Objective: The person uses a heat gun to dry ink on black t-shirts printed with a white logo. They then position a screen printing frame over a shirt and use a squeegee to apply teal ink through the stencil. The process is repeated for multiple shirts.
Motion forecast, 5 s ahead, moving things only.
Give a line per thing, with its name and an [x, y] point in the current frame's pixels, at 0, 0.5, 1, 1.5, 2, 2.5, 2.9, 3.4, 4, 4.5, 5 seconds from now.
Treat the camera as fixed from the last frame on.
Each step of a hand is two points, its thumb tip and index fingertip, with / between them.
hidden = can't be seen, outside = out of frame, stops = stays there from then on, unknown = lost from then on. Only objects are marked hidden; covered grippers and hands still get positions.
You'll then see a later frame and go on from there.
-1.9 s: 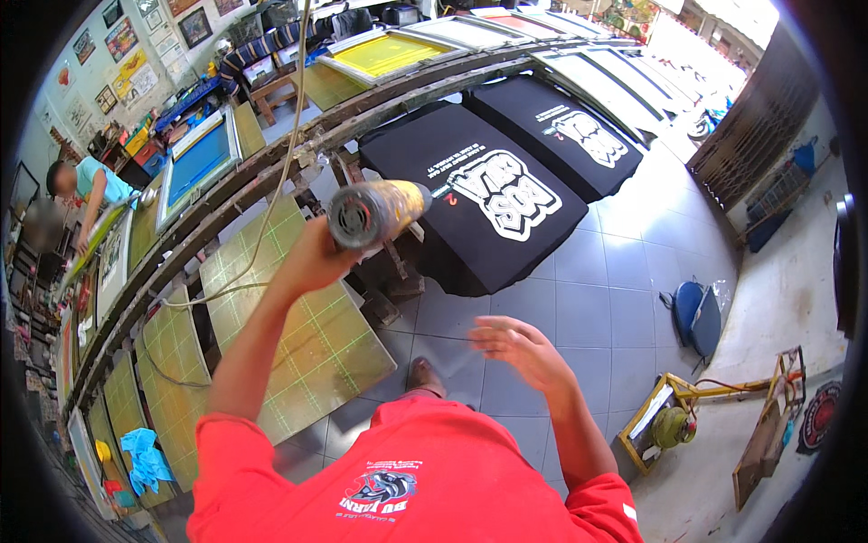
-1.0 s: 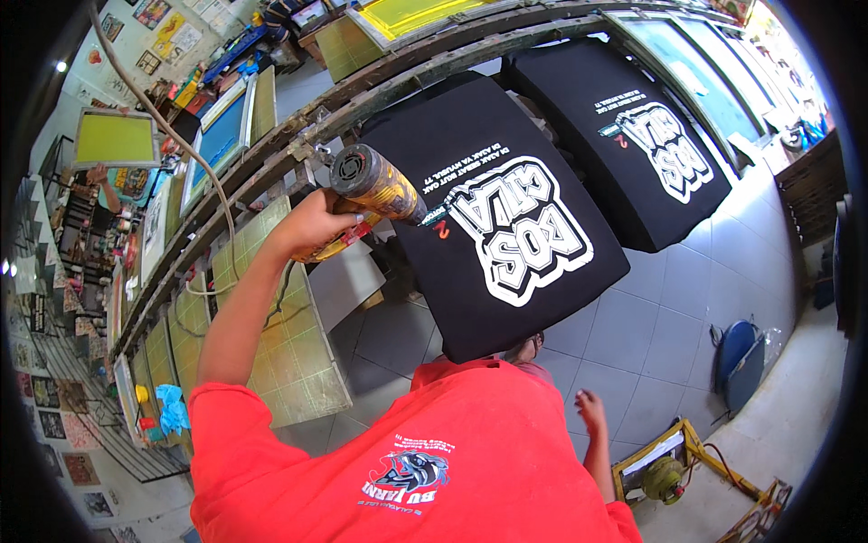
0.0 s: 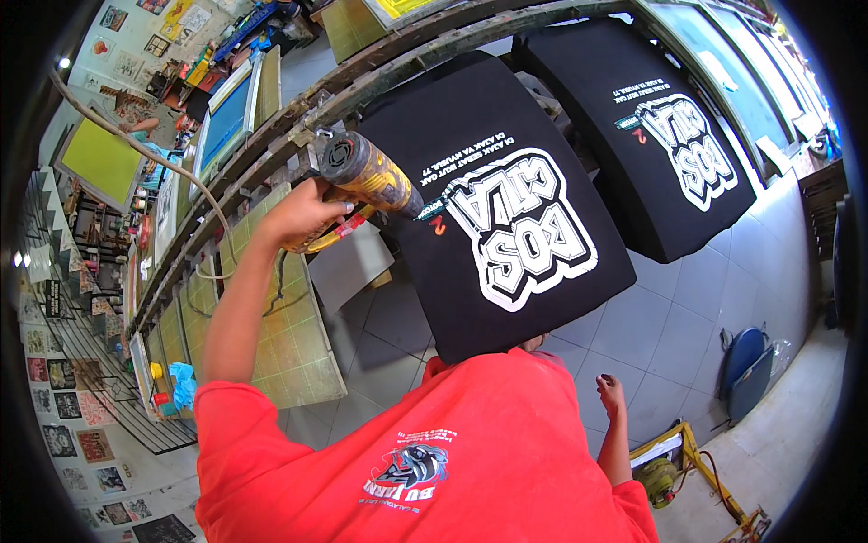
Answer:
yellow heat gun: [369, 175] [377, 175] [395, 168] [399, 163] [370, 177] [390, 167] [392, 164] [370, 182] [497, 113] [604, 64] [620, 65]
left hand: [347, 212]/[357, 188] [357, 210]/[366, 183] [374, 198]/[380, 177] [375, 195]/[382, 173] [350, 211]/[358, 189] [371, 200]/[374, 178] [378, 195]/[379, 173] [353, 214]/[355, 192] [472, 149]/[471, 120] [587, 86]/[587, 60] [613, 82]/[603, 73]
right hand: [598, 378]/[599, 377] [598, 390]/[598, 390] [598, 387]/[599, 387] [599, 391]/[600, 391] [601, 386]/[601, 386] [606, 385]/[607, 384] [609, 385]/[609, 384] [608, 387]/[607, 386] [612, 389]/[614, 388] [629, 384]/[630, 383] [685, 334]/[683, 336]

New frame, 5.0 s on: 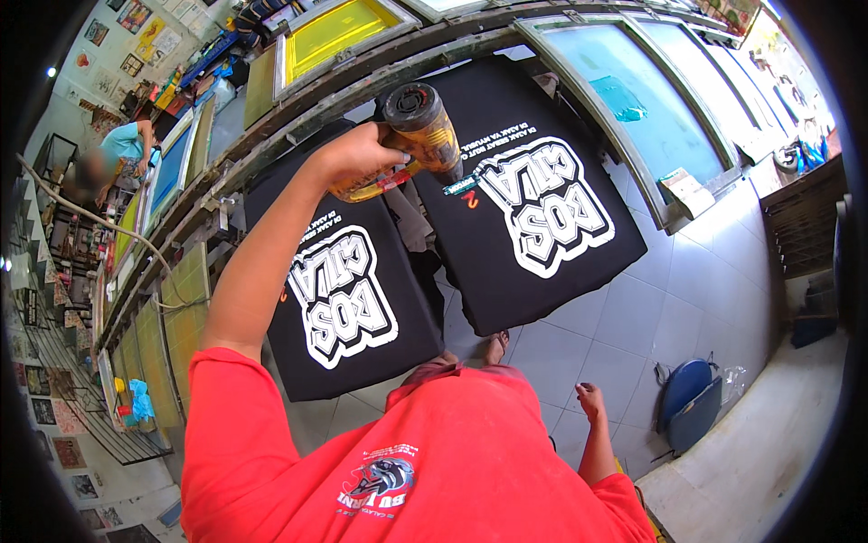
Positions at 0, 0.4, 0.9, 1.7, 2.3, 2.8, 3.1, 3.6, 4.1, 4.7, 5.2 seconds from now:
yellow heat gun: [423, 133] [428, 134] [431, 136] [452, 126] [441, 131] [430, 134] [450, 130] [441, 132] [451, 124] [425, 141] [403, 142]
left hand: [403, 160]/[407, 146] [411, 158]/[414, 148] [408, 159]/[413, 146] [434, 147]/[434, 136] [420, 152]/[424, 138] [409, 155]/[412, 142] [429, 153]/[433, 138] [417, 154]/[422, 139] [427, 146]/[430, 133] [400, 164]/[402, 149] [377, 172]/[381, 151]

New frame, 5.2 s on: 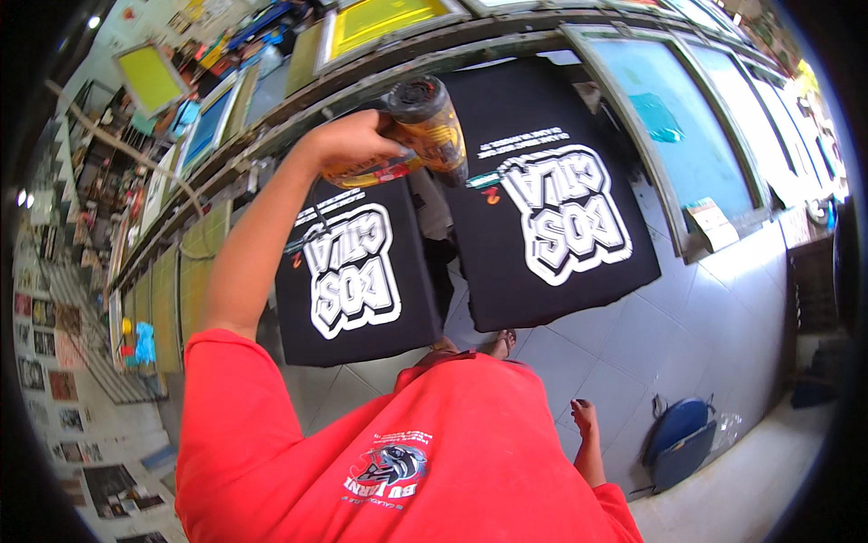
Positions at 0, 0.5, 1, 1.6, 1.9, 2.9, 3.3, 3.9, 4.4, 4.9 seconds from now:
yellow heat gun: [429, 129] [116, 178] [169, 268] [239, 232] [244, 223] [151, 391] [120, 383] [119, 327] [144, 323] [88, 277]
left hand: [398, 155]/[406, 135] [99, 220]/[109, 211] [172, 293]/[174, 265] [235, 252]/[245, 234] [241, 247]/[250, 228] [168, 405]/[168, 389] [147, 390]/[153, 372] [247, 446]/[260, 442] [218, 422]/[225, 423] [229, 404]/[233, 404]
right hand: [572, 401]/[572, 402] [544, 376]/[547, 381] [337, 377]/[338, 366] [337, 364]/[344, 353] [344, 354]/[347, 340] [175, 394]/[180, 390] [132, 375]/[138, 376] [124, 319]/[128, 319] [140, 332]/[146, 331] [74, 283]/[81, 280]

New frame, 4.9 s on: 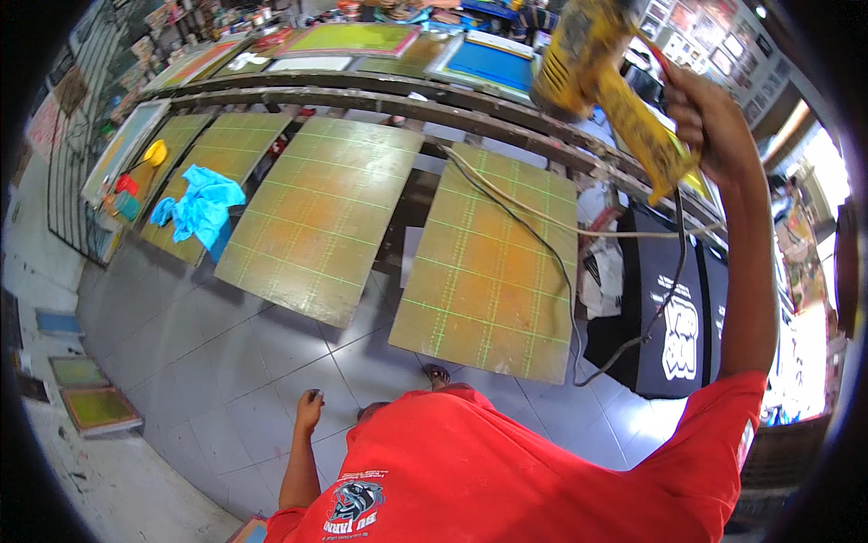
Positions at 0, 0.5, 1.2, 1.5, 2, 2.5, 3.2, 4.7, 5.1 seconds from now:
yellow heat gun: [591, 54] [330, 35] [332, 108] [333, 119] [329, 120] [319, 134] stops
left hand: [320, 393]/[320, 392] [303, 452]/[305, 454] [246, 438]/[251, 441] [257, 449]/[260, 449] [238, 427]/[241, 431] [245, 429]/[249, 434] [304, 401]/[298, 404] [649, 465]/[643, 460] [727, 450]/[717, 458]
right hand: [672, 64]/[663, 80] [349, 25]/[352, 40] [329, 120]/[339, 127] [329, 133]/[338, 136] [318, 141]/[331, 143] [312, 159]/[332, 151] [446, 431]/[440, 428] [559, 524]/[552, 529] [725, 445]/[717, 438]

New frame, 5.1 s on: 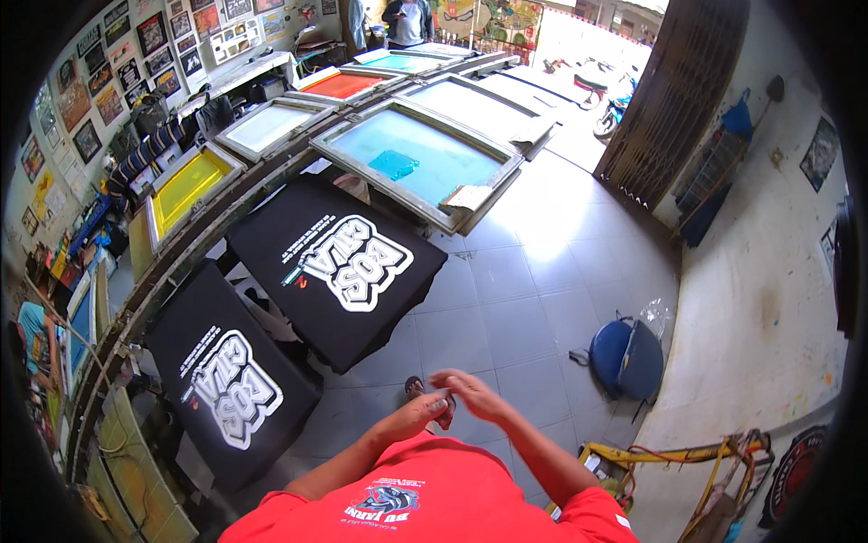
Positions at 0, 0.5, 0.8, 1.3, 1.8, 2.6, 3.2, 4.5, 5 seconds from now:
screen printing frame with teal ink: [418, 157] [418, 157] [418, 157] [426, 158] [424, 157] [404, 194] [301, 378] [208, 387] [213, 382]
small squeegee with teal ink: [468, 201] [468, 201] [468, 201] [468, 201] [468, 201] [461, 280] [395, 476] [254, 475] [254, 476]
left hand: [442, 400]/[450, 416] [432, 245]/[438, 250] [424, 231]/[418, 233] [426, 235]/[409, 250] [413, 227]/[412, 241] [407, 289]/[413, 304] [335, 519]/[345, 514] [206, 482]/[222, 486] [207, 479]/[221, 485]
right hand: [451, 377]/[433, 377] [531, 249]/[509, 255] [547, 185]/[541, 189] [523, 170]/[524, 171] [518, 166]/[517, 172] [531, 171]/[522, 173] [435, 296]/[441, 302] [321, 360]/[335, 365] [330, 357]/[340, 361]

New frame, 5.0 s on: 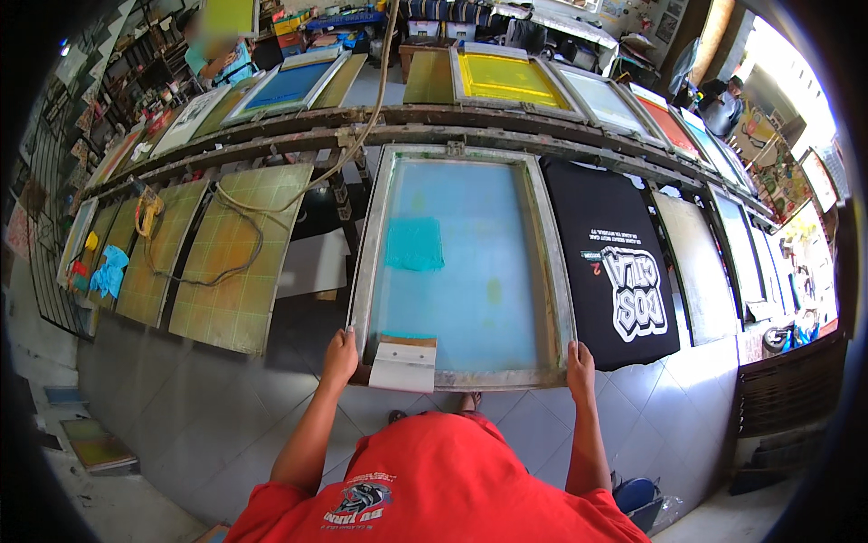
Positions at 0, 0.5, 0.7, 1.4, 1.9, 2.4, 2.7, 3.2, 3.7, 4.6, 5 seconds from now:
screen printing frame with teal ink: [461, 265] [458, 265] [457, 265] [453, 266] [451, 265] [449, 262] stops
small squeegee with teal ink: [403, 365] [409, 364] [411, 364] [413, 355] [418, 314] [426, 267] [419, 277] [420, 260] [420, 271] [419, 208] [414, 253]
left hand: [349, 327]/[350, 339] [355, 331]/[354, 341] [355, 331]/[356, 337] [361, 327]/[362, 330] [365, 326]/[368, 331] [364, 329]/[366, 335] [362, 333]/[365, 337] [363, 339]/[364, 348] stops
right hand: [575, 343]/[571, 350] [571, 343]/[566, 347] [570, 346]/[574, 345] [415, 383]/[406, 357] [422, 331]/[421, 312] [430, 280]/[425, 269] [426, 285]/[418, 275] [424, 265]/[418, 256] [425, 274]/[420, 267] [423, 211]/[420, 202] [422, 256]/[417, 249]

